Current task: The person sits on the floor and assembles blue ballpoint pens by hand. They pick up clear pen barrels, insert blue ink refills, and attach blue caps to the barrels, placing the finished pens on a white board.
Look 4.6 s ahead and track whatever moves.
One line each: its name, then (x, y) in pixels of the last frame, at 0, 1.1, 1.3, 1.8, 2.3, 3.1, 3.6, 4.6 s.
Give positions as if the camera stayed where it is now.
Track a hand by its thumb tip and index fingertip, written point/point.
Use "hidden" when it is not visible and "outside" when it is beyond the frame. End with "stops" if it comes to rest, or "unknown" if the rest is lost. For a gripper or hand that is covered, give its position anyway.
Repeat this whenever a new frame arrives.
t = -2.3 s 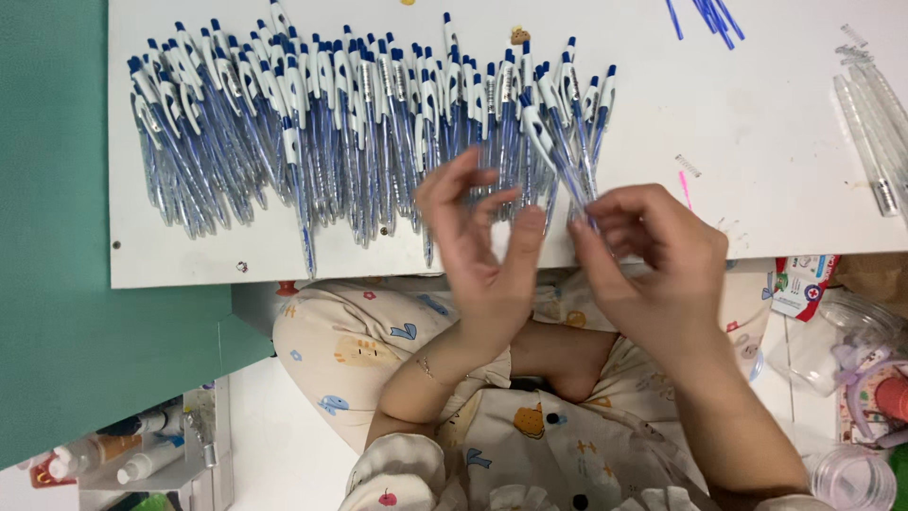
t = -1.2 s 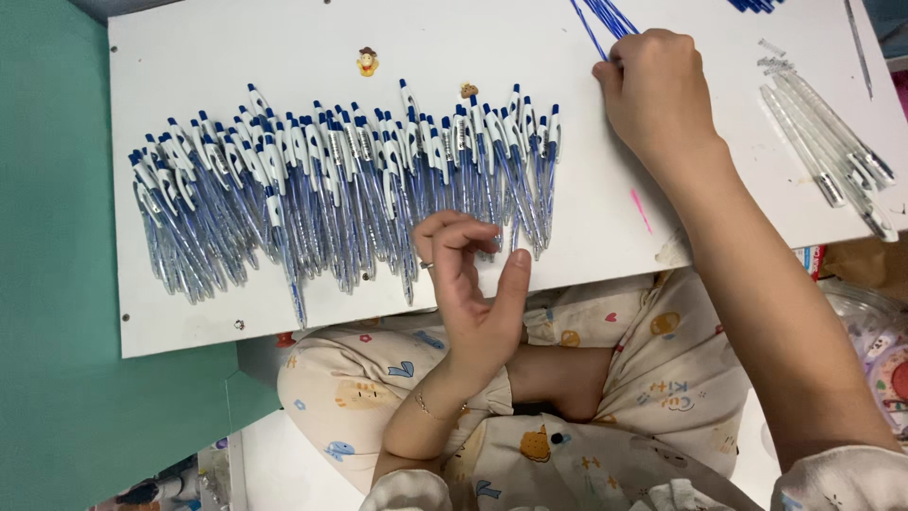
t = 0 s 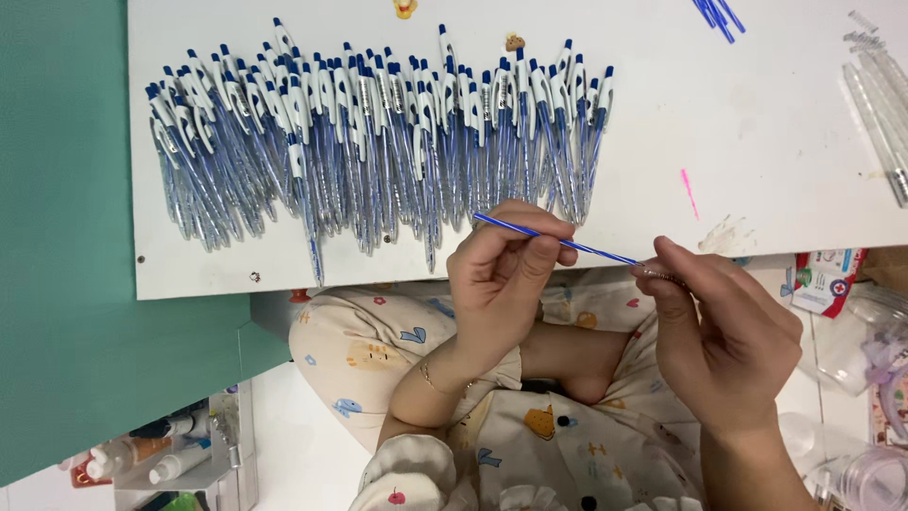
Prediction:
blue ink refill: (556, 240) (606, 243) (619, 232) (545, 227) (551, 255) hidden hidden hidden
clear pen barrel with white clip: hidden hidden (897, 137) (803, 255) (671, 269) (614, 251) (623, 250) (615, 253)
small metal spring: (661, 275) (643, 278) (633, 270) (611, 255) hidden hidden hidden hidden
blue pen plunger cap: hidden hidden hidden hidden hidden hidden outside (771, 219)
left hand: (549, 240)/(564, 232) (637, 264)/(645, 268) (646, 263)/(650, 267) (586, 241)/(599, 244) (601, 258)/(619, 248) (617, 266)/(648, 223) (626, 260)/(653, 228) (613, 260)/(644, 227)
right hand: (660, 273)/(663, 248) (856, 149)/(884, 133) (841, 150)/(876, 130) (807, 240)/(813, 247) (698, 274)/(681, 264) unknown

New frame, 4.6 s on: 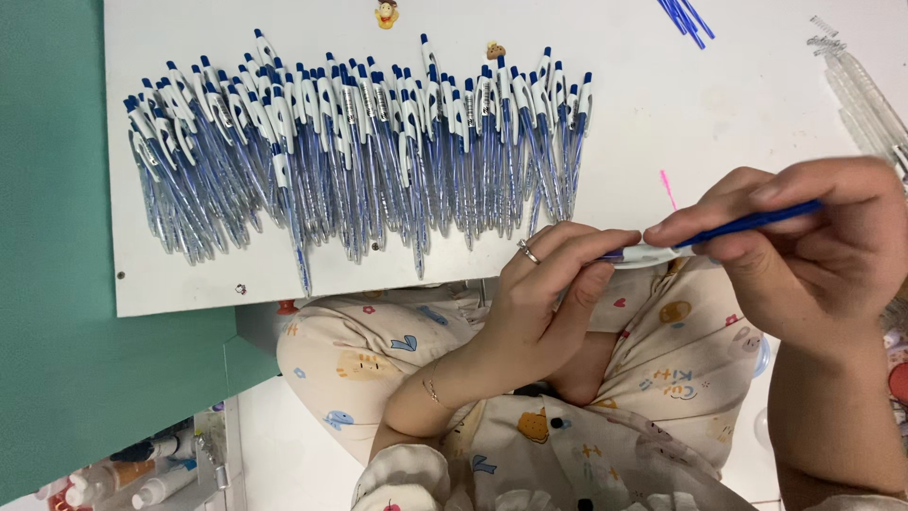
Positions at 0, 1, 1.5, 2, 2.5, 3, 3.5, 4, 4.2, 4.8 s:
clear pen barrel with white clip: (603, 260) (609, 280) (618, 274) (611, 270) (616, 272) (633, 286) (586, 144) (623, 135) stops
blue pen plunger cap: (749, 223) (714, 254) (697, 269) (697, 258) (697, 255) (713, 260) (598, 70) (615, 60) (615, 60) hidden
blue ink refill: hidden hidden hidden hidden hidden hidden hidden hidden (672, 12) (649, 112)
left hand: (601, 266)/(629, 234) (577, 270)/(631, 266) (607, 279)/(629, 256) (605, 277)/(622, 250) (604, 280)/(621, 253) (620, 290)/(634, 266) (605, 271)/(584, 223) (606, 262)/(587, 225) (614, 262)/(595, 226) (606, 239)/(603, 199)
right hand: (724, 239)/(764, 201) (730, 291)/(707, 282) (702, 274)/(677, 220) (706, 256)/(665, 222) (706, 260)/(660, 219) (707, 276)/(665, 210) (591, 105)/(607, 79) (664, 42)/(672, 24) (693, 43)/(696, 46) (635, 218)/(635, 221)

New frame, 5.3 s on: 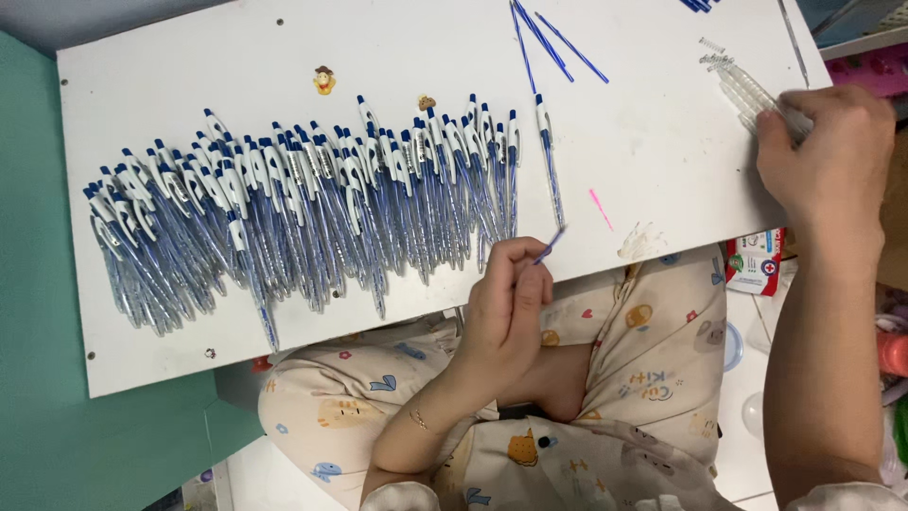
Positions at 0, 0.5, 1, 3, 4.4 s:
blue ink refill: (549, 246) (576, 250) (581, 265) (517, 277) (617, 289)
clear pen barrel with white clip: (792, 121) (791, 156) (737, 184) (512, 273) (734, 269)
left hand: (533, 271)/(549, 256) (545, 275)/(558, 275) (545, 289)/(560, 285) (478, 253)/(447, 203) (553, 310)/(580, 294)
right hand: (770, 116)/(784, 98) (846, 129)/(811, 129) (779, 171)/(764, 168) unknown

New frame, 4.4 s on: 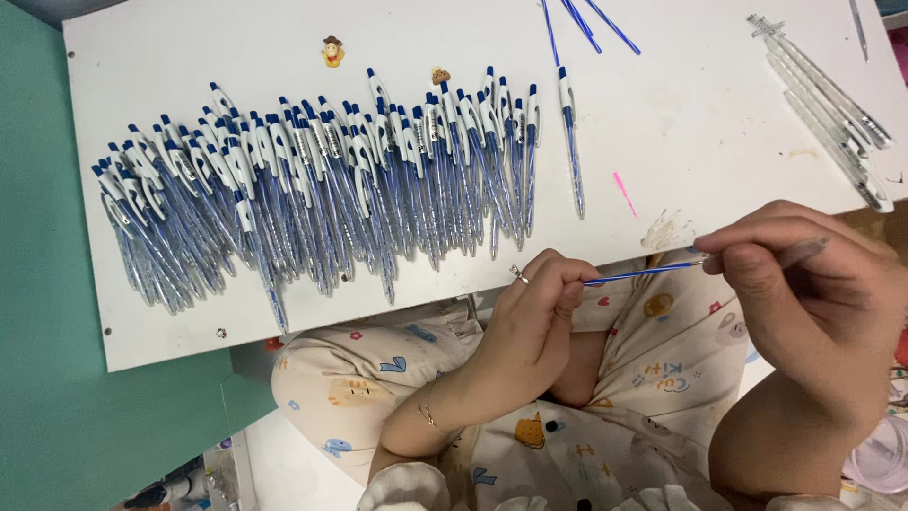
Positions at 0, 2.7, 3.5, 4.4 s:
clear pen barrel with white clip: (766, 257) (539, 266) (556, 275) (568, 274)
left hand: (566, 293)/(596, 279) (568, 274)/(556, 250) (584, 290)/(551, 272) (589, 290)/(564, 272)

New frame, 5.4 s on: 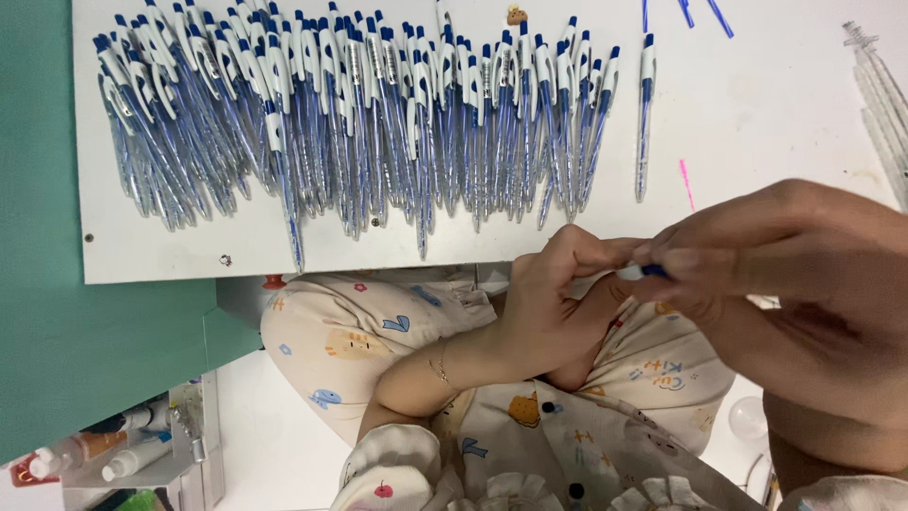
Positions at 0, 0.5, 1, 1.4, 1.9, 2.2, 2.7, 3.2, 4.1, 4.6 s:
clear pen barrel with white clip: (627, 274) (604, 280) (611, 270) (626, 279) (635, 281) (634, 279) (632, 282) (632, 283) (627, 266) (624, 266)
blue pen plunger cap: (653, 270) (606, 281) (613, 266) hidden hidden hidden hidden hidden hidden hidden
left hand: (627, 276)/(619, 262) (635, 294)/(601, 268) (625, 274)/(582, 282) (647, 316)/(609, 282) (652, 320)/(627, 275) (646, 313)/(625, 281) (651, 317)/(620, 279) (653, 315)/(619, 281) (647, 300)/(618, 264) (643, 306)/(619, 266)
right hand: (685, 283)/(650, 242) (631, 271)/(566, 240) (626, 274)/(604, 261) (639, 252)/(635, 229) (646, 234)/(651, 230) (650, 230)/(636, 225) (633, 239)/(639, 231) (621, 241)/(638, 252) (643, 210)/(646, 216) (647, 214)/(655, 215)

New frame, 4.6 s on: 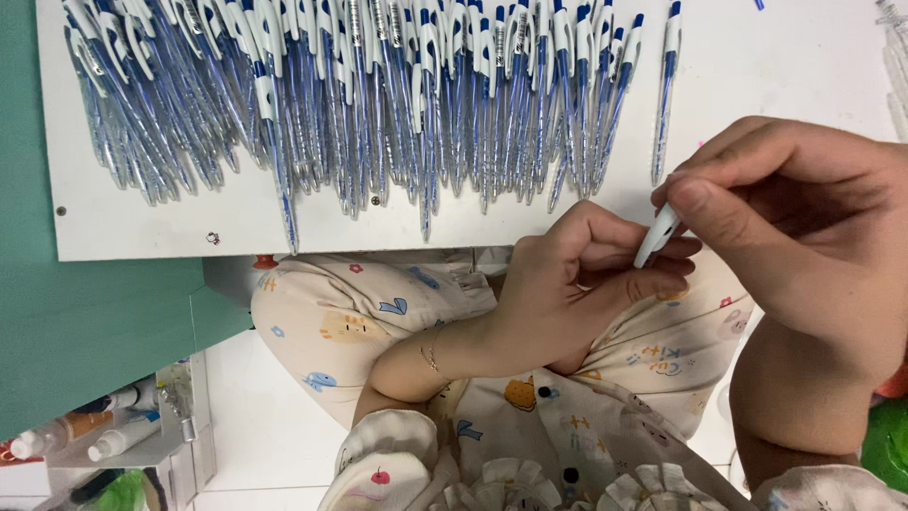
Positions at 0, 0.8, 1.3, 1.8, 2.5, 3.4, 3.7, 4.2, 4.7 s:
clear pen barrel with white clip: (650, 248) (594, 119) hidden hidden hidden hidden hidden hidden hidden
blue ink refill: hidden outside outside outside (668, 195) (710, 194) (699, 200) (701, 190) (732, 209)
small metal spring: hidden hidden hidden hidden (893, 3) (739, 149) (684, 180) (675, 180) (717, 201)
left hand: (668, 291)/(643, 248) (576, 188)/(511, 122) (574, 192)/(529, 144) (602, 182)/(585, 134) (650, 209)/(664, 223) (673, 220)/(683, 227) (669, 224)/(662, 236) (659, 216)/(680, 200) (666, 231)/(700, 208)
right hand: (678, 193)/(687, 194) (595, 188)/(611, 183) (684, 60)/(672, 68) outside/(794, 19) (906, 1)/outside (744, 155)/(730, 148) (693, 179)/(683, 164) (898, 136)/outside unknown

